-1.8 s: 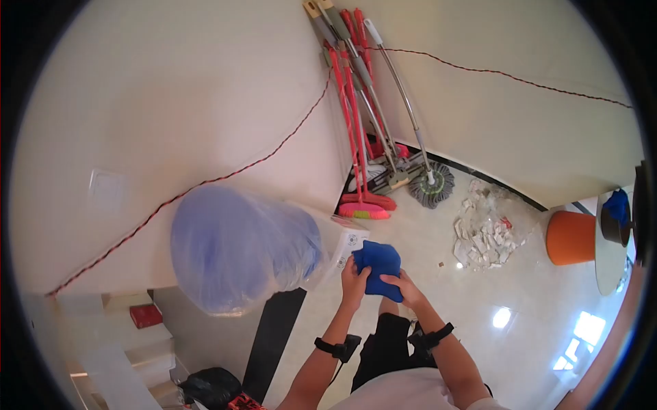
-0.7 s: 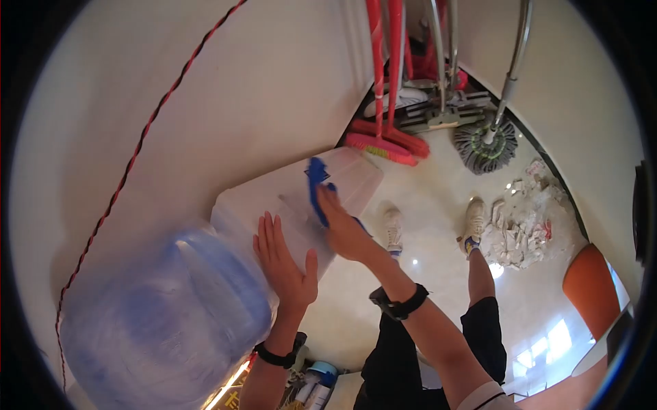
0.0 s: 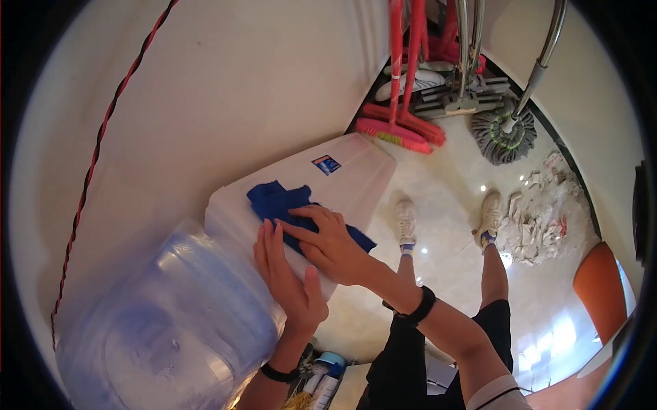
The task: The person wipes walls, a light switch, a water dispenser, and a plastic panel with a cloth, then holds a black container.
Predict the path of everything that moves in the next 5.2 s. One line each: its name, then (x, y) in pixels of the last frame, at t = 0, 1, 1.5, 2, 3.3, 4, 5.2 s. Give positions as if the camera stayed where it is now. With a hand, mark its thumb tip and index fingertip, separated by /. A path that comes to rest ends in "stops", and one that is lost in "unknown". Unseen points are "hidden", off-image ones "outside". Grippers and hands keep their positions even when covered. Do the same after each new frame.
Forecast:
blue cleaning cloth: (291, 210) (313, 190) (350, 169) (298, 202) (331, 160) (317, 180) (346, 156)
left hand: (311, 267)/(277, 228) (321, 261)/(298, 230) (320, 259)/(299, 231) (324, 257)/(300, 231) (320, 254)/(313, 245) (322, 255)/(316, 251) (324, 263)/(312, 260)
right hand: (304, 246)/(289, 229) (303, 226)/(291, 198) (339, 180)/(337, 165) (301, 245)/(280, 219) (323, 172)/(315, 158) (316, 208)/(301, 188) (337, 166)/(334, 152)

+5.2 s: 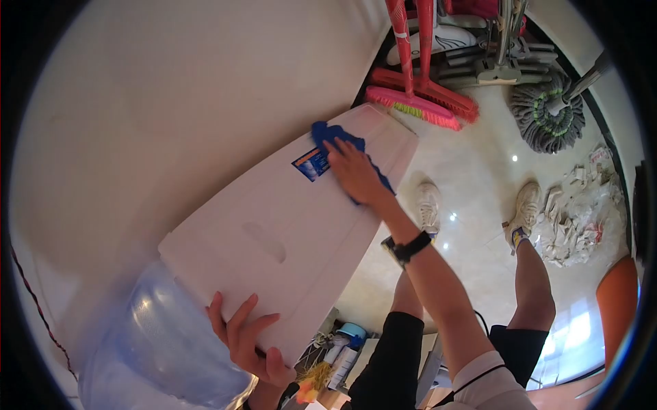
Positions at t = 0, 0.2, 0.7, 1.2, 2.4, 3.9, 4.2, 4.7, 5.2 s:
blue cleaning cloth: (343, 147) (366, 142) (326, 147) (363, 146) (286, 254) outside outside outside (107, 409)
left hand: (272, 347)/(272, 323) (269, 349)/(269, 325) (271, 344)/(269, 321) (275, 349)/(248, 309) (274, 349)/(236, 320) (288, 362)/(297, 354) (262, 359)/(267, 355) (224, 357)/(237, 356) (202, 318)/(209, 316)
right hand: (330, 162)/(328, 142) (356, 154)/(352, 139) (321, 179)/(314, 152) (357, 162)/(351, 148) (304, 276)/(292, 258) unknown

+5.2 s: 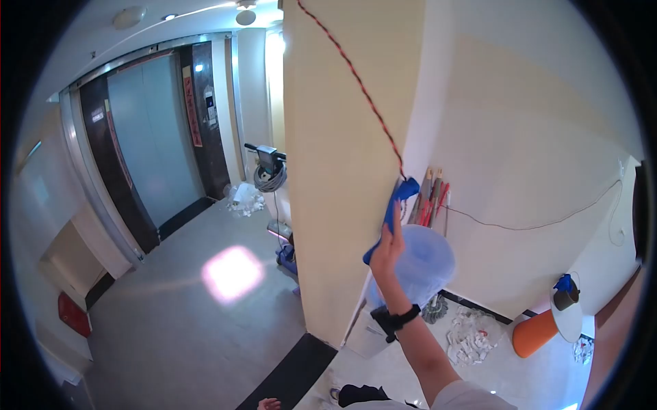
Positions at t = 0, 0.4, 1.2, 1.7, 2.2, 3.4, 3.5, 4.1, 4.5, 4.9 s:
blue cleaning cloth: (393, 213) (389, 181) (339, 161) (373, 169) (372, 174) (372, 190) (360, 197) (363, 192) (343, 143) (356, 206)
left hand: (268, 397)/(278, 397) (237, 338)/(248, 339) (293, 200)/(276, 166) (321, 193)/(308, 164) (315, 191)/(304, 163) (312, 191)/(304, 164) stops
right hand: (391, 225)/(400, 205) (368, 197)/(380, 176) (321, 174)/(325, 151) (349, 185)/(356, 161) (352, 188)/(352, 160) (356, 202)/(353, 178) (347, 206)/(345, 183) (348, 200)/(350, 179) (330, 162)/(324, 136) (343, 210)/(344, 190)

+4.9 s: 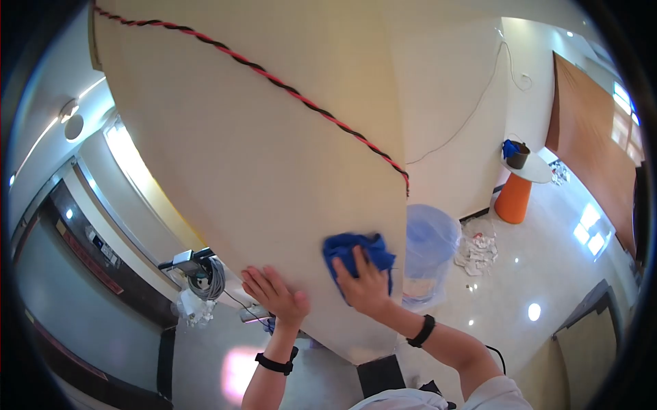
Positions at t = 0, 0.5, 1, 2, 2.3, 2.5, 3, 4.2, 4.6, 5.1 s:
blue cleaning cloth: (358, 258) (360, 201) (315, 228) (379, 211) (368, 246) (305, 239) (277, 231) (270, 248) (317, 295) (282, 274)
left hand: (301, 290)/(263, 265) (297, 295)/(258, 267) (298, 297)/(260, 266) (298, 299)/(259, 267) (299, 297)/(260, 267) (299, 298)/(260, 267) (335, 277)/(283, 227) (303, 256)/(284, 224) (345, 298)/(327, 282) (314, 278)/(288, 255)
right hand: (345, 273)/(334, 254) (345, 230)/(337, 197) (313, 259)/(295, 233) (354, 232)/(353, 201) (340, 268)/(339, 244) (311, 269)/(284, 246) (316, 265)/(287, 247) (409, 242)/(401, 216) (428, 263)/(423, 240) (434, 270)/(435, 247)

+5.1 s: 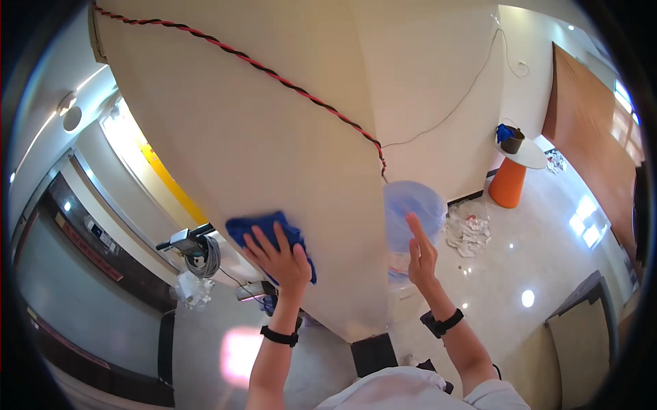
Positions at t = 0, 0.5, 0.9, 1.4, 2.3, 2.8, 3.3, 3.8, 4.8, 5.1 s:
blue cleaning cloth: (269, 239) (331, 242) (310, 248) (255, 227) (266, 235) (345, 236) (318, 253) (364, 261) (466, 334) (458, 336)
left hand: (298, 243)/(274, 221) (353, 255)/(352, 232) (327, 258)/(325, 237) (281, 232)/(262, 205) (280, 247)/(272, 219) (358, 252)/(363, 226) (334, 257)/(322, 238) (361, 262)/(350, 258) (356, 378)/(357, 380) (353, 380)/(355, 383)
right hand: (414, 239)/(414, 216) (404, 245)/(406, 222) (401, 243)/(402, 222) (394, 243)/(394, 222) (410, 252)/(405, 235) (411, 259)/(406, 245) (418, 274)/(411, 273) (381, 292)/(375, 279) (462, 339)/(469, 341) (454, 345)/(464, 343)

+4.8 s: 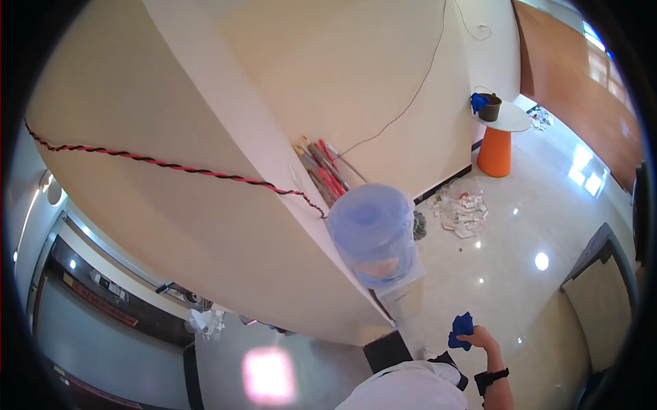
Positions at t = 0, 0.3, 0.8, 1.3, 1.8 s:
blue cleaning cloth: (461, 331) (454, 334) (446, 335) (452, 335) (427, 328)
left hand: (354, 387)/(357, 388) (350, 391)/(354, 393) (314, 399)/(322, 403) (303, 394)/(311, 401) (319, 352)/(339, 368)
right hand: (456, 339)/(466, 338) (449, 344)/(461, 340) (443, 344)/(454, 339) (449, 341)/(460, 336) (420, 344)/(418, 296)

